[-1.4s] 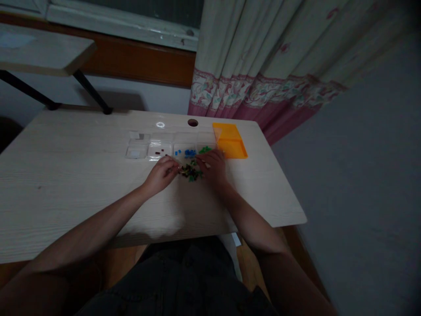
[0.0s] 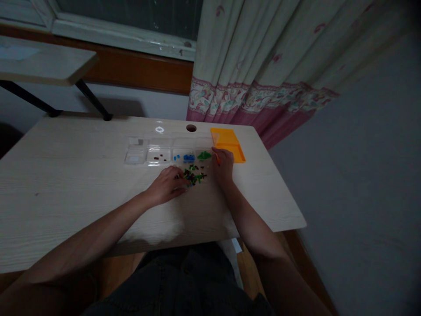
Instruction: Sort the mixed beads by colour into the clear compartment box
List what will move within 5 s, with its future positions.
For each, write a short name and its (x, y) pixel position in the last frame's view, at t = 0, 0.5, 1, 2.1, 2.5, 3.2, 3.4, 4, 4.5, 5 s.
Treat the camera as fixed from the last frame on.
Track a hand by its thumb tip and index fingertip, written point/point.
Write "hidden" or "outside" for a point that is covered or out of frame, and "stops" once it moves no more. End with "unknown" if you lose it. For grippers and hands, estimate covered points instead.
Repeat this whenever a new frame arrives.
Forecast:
small red tweezers: (216, 158) (216, 159) (204, 164) (186, 176) (201, 166) (212, 160) (212, 160) (211, 160) (211, 161) (206, 163)
left hand: (185, 190)/(189, 185) (186, 189)/(186, 186) (182, 179)/(182, 180) (176, 168)/(176, 175) (176, 168)/(180, 169) (179, 175)/(184, 172) (182, 180)/(187, 175) (179, 181)/(185, 178) (182, 183)/(185, 181) (181, 177)/(181, 178)
right hand: (214, 154)/(212, 148) (213, 154)/(210, 149) (201, 162)/(197, 157) (182, 175)/(178, 173) (195, 162)/(194, 162) (209, 154)/(207, 153) (208, 154)/(206, 154) (207, 154)/(205, 154) (207, 155)/(205, 155) (201, 159)/(199, 158)

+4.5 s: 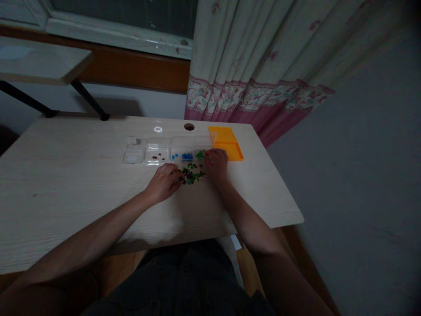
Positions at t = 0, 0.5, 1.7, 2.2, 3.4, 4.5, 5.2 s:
small red tweezers: (209, 159) (205, 161) (209, 159) (212, 158) (210, 159) (209, 160) (187, 174)
left hand: (181, 181)/(184, 179) (180, 176)/(180, 177) (175, 169)/(176, 172) (176, 171)/(178, 171) (179, 175)/(180, 171) (180, 174)/(181, 173) (177, 168)/(176, 172)
right hand: (205, 153)/(203, 153) (200, 157)/(197, 156) (202, 155)/(201, 155) (208, 152)/(206, 152) (205, 153)/(203, 153) (203, 155)/(201, 154) (180, 174)/(179, 170)

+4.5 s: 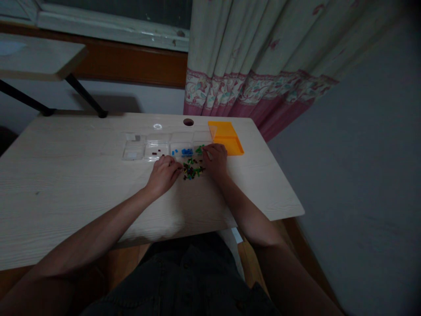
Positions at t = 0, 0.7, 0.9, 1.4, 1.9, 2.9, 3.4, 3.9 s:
small red tweezers: (209, 154) (187, 169) (187, 169) (209, 153) (211, 153) (208, 154) (187, 171) (185, 172)
right hand: (203, 150)/(201, 149) (181, 169)/(179, 166) (181, 169)/(179, 168) (202, 150)/(201, 150) (208, 147)/(205, 147) (204, 149)/(201, 149) (181, 170)/(178, 165) (179, 170)/(176, 169)

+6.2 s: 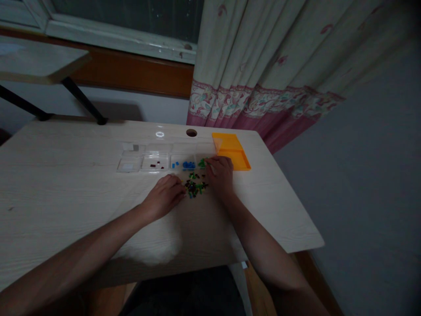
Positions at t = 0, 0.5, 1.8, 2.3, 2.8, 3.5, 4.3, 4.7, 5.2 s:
small red tweezers: (212, 169) (189, 187) (218, 166) (216, 166) (214, 168) (189, 188) (216, 167) stops
left hand: (184, 193)/(184, 194) (177, 180)/(177, 184) (182, 190)/(188, 187) (186, 198)/(187, 195) (184, 192)/(183, 192) (176, 183)/(177, 178) (176, 183)/(180, 178) (180, 188)/(184, 181) (182, 192)/(188, 188)
right hand: (207, 164)/(204, 160) (181, 186)/(178, 182) (213, 160)/(210, 158) (211, 160)/(208, 159) (208, 162)/(205, 160) (181, 188)/(178, 184) (210, 161)/(209, 163) stops

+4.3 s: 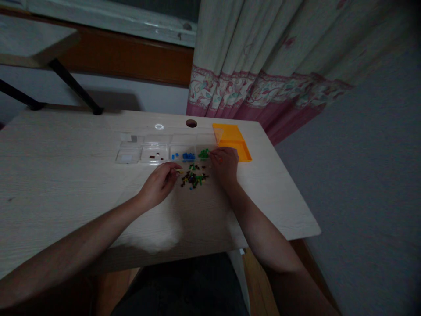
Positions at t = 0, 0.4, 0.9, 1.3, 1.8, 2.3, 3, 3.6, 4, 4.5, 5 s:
small red tweezers: (216, 158) (217, 158) (216, 158) (215, 158) (215, 158) (193, 173) (187, 179) (189, 178) (215, 157) (203, 168) (196, 170)
left hand: (176, 175)/(180, 169) (180, 179)/(184, 172) (181, 183)/(188, 179) (180, 183)/(188, 180) (183, 184)/(183, 184) (179, 174)/(179, 177) (176, 170)/(176, 177) (176, 172)/(181, 172) (180, 178)/(186, 168) (184, 182)/(186, 167) (180, 178)/(185, 169)
right hand: (210, 152)/(209, 154) (212, 150)/(209, 152) (210, 151)/(208, 153) (209, 152)/(207, 153) (208, 152)/(206, 153) (186, 175)/(184, 170) (181, 176)/(180, 176) (184, 174)/(183, 174) (209, 152)/(206, 152) (201, 166)/(193, 163) (195, 172)/(186, 170)

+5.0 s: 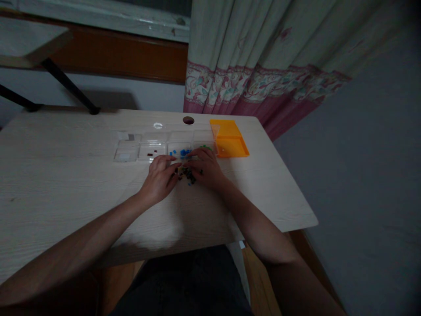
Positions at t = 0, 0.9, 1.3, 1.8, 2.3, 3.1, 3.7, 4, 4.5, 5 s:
small red tweezers: (194, 166) (194, 167) (194, 167) (194, 167) (194, 167) (186, 174) (215, 152) (212, 151) (201, 167) (201, 165)
left hand: (178, 175)/(183, 165) (177, 174)/(182, 170) (178, 175)/(182, 172) (179, 176)/(181, 174) (179, 174)/(179, 174) (175, 168)/(175, 173) (176, 169)/(180, 170) stops
right hand: (193, 169)/(184, 166) (191, 167)/(185, 163) (191, 167)/(185, 164) (191, 166)/(185, 163) (190, 168)/(184, 165) (179, 172)/(178, 173) (210, 146)/(207, 148) (207, 149)/(204, 148) (194, 166)/(193, 165) (194, 164)/(193, 165)

